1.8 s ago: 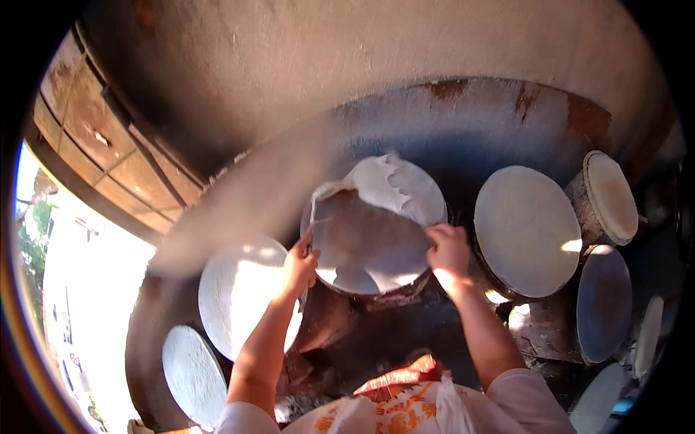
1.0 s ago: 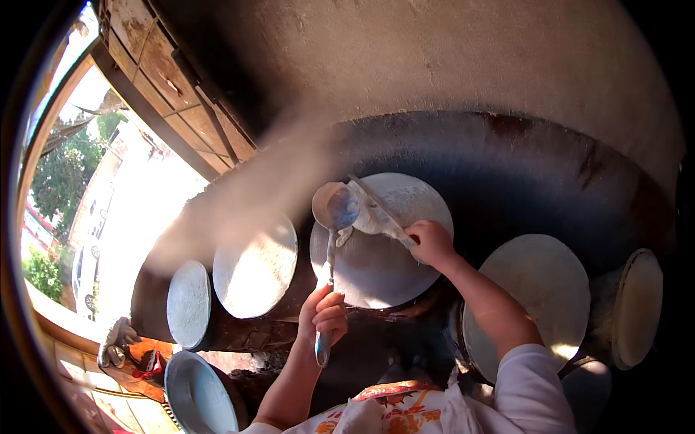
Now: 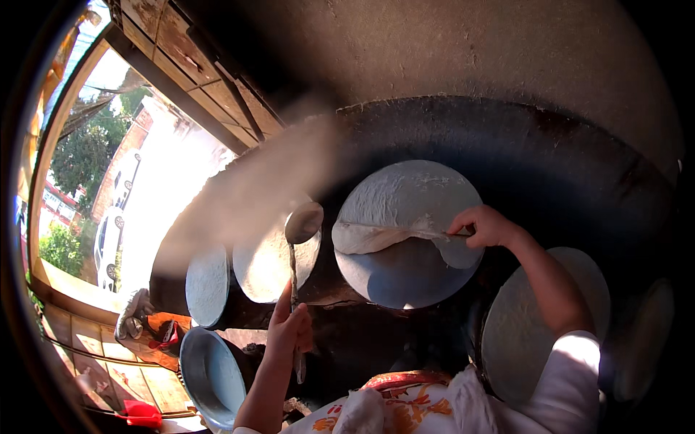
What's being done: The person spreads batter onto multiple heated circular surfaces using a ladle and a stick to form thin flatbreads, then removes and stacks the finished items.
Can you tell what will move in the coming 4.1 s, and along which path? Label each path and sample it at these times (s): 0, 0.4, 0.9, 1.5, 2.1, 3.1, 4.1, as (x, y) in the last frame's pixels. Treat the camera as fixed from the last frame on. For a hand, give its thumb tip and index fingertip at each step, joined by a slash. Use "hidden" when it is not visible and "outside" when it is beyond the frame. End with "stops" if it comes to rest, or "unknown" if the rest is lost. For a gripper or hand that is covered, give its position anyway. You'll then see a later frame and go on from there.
metal ladle: (293, 266) (333, 266) (310, 291) (237, 285) (298, 287) (381, 252) hidden
long flat wooden spreading stick: (407, 230) (439, 211) (427, 288) (386, 288) (456, 281) (446, 287) (499, 430)
left hand: (304, 309)/(291, 283) (332, 310)/(322, 284) (306, 337)/(309, 306) (233, 307)/(240, 284) (294, 328)/(302, 290) (378, 253)/(363, 274) outside
right hand: (470, 243)/(451, 234) (478, 247)/(462, 232) (462, 337)/(457, 327) (370, 306)/(383, 299) (439, 322)/(448, 310) (466, 335)/(472, 323) outside

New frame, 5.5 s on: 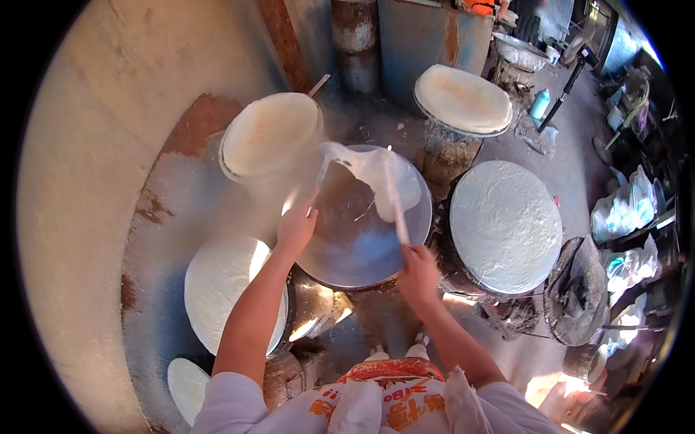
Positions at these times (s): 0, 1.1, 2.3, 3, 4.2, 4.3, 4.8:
metal ladle: (318, 184) (295, 263) (319, 285) (243, 348) (323, 332) (344, 300) (402, 253)
long flat wooden spreading stick: (396, 206) (359, 218) (356, 198) (346, 298) (426, 267) (418, 234) (427, 229)
left hand: (317, 214)/(317, 190) (316, 287)/(290, 267) (349, 338)/(322, 323) (296, 360)/(260, 324) (341, 339)/(307, 300) (357, 318)/(325, 282) (389, 271)/(369, 247)
right hand: (410, 261)/(405, 248) (401, 218)/(389, 213) (415, 196)/(402, 194) (378, 305)/(374, 290) (433, 292)/(426, 281) (449, 271)/(442, 259) (453, 246)/(446, 235)

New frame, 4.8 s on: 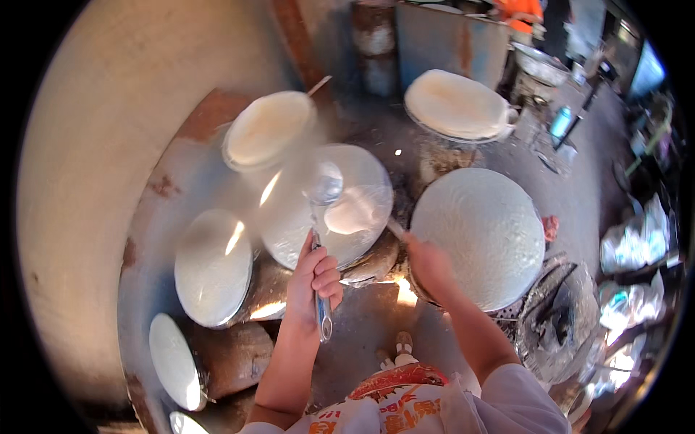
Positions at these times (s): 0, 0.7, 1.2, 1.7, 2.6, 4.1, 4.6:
metal ladle: (316, 228) (339, 261) outside outside outside hidden hidden
long flat wooden spreading stick: (391, 225) (368, 241) (293, 407) outside outside (187, 385) (173, 382)
left hand: (321, 249)/(313, 226) (335, 269)/(335, 293) outside outside outside outside outside
right hand: (414, 245)/(411, 234) (397, 260)/(390, 246) (363, 312)/(350, 306) outside outside (212, 385)/(207, 376) (190, 380)/(190, 371)

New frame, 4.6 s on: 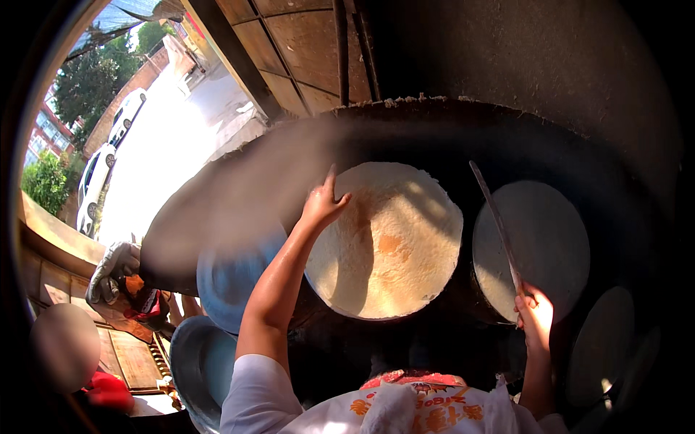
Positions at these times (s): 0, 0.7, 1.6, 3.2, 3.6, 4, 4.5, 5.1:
long flat wooden spreading stick: (500, 228) (502, 244) (474, 182) hidden hidden (617, 394) (631, 320) (646, 299)
left hand: (343, 200)/(332, 170) (349, 180)/(348, 166) (359, 174)/(354, 171) unknown
right hand: (516, 299)/(520, 285) (530, 299)/(536, 283) (524, 233)/(524, 214) unknown

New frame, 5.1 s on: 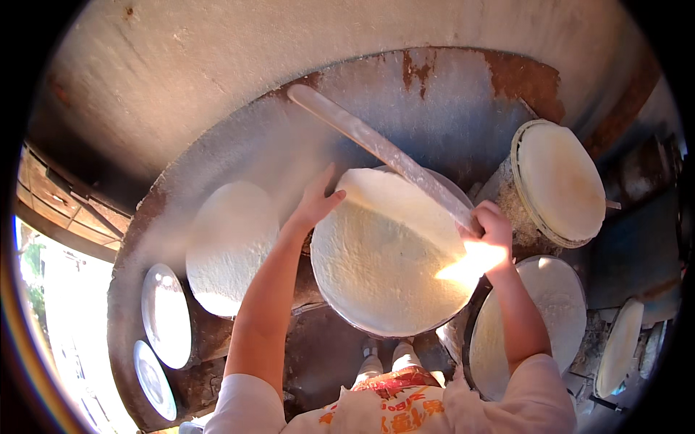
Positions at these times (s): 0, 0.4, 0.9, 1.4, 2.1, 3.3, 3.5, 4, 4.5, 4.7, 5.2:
long flat wooden spreading stick: (386, 152) (559, 153) (676, 194) (612, 195) (569, 363) (162, 289) (148, 283) (163, 280) (115, 383) (117, 411) (116, 405)
thin round flatbread: (393, 252) (404, 254) (599, 180) (561, 181) stops
steel wool scrubber: hidden hidden hidden hidden outside (419, 291) (443, 210) (443, 262) (190, 340) (195, 326) (190, 342)
left hand: (338, 190)/(331, 171) (298, 219)/(270, 168) (575, 171)/(584, 164) (515, 195)/(522, 188) (494, 421)/(499, 415) (271, 390)/(277, 380) (238, 365)/(241, 356) (248, 343)/(252, 330) (176, 403)/(175, 394) (167, 417)/(164, 410) (150, 407)/(145, 398)
right hand: (463, 227)/(469, 224) (513, 263)/(523, 261) (638, 212)/(636, 199) (586, 226)/(583, 222) outside (424, 301)/(430, 289) (435, 209)/(442, 197) (435, 256)/(438, 252) (194, 338)/(186, 331) (189, 320)/(181, 311) (189, 338)/(181, 332)

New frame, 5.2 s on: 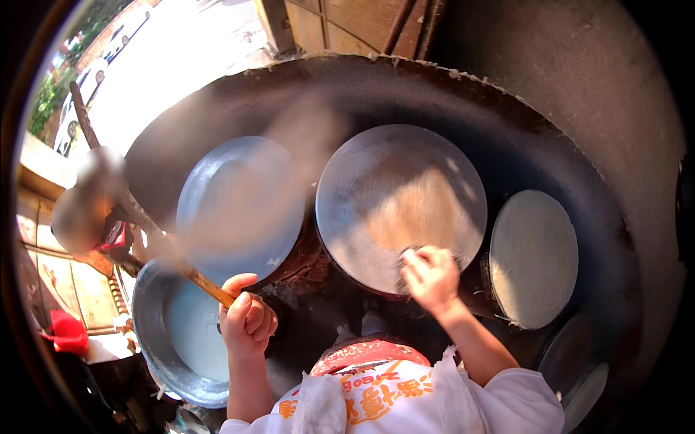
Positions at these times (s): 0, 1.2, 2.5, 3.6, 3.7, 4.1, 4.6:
metal ladle: (231, 326) (231, 326) (231, 326) (231, 326) (231, 317) (217, 336) (206, 315)
long flat wooden spreading stick: (141, 217) (85, 256) (265, 338) (403, 364) (342, 340) (212, 301) (224, 299)
steel wool scrubber: (410, 267) (223, 219) (359, 428) hidden hidden hidden hidden
left hand: (246, 299)/(255, 278) (154, 291)/(156, 279) (286, 406)/(299, 403) (274, 353)/(265, 333) (253, 305)/(246, 293) (229, 344)/(216, 333) (221, 320)/(218, 312)
right hand: (412, 260)/(415, 246) (229, 224)/(229, 221) (363, 426)/(367, 425) (366, 410)/(361, 402) (353, 396)/(351, 384) (240, 313)/(243, 306) (254, 324)/(250, 312)

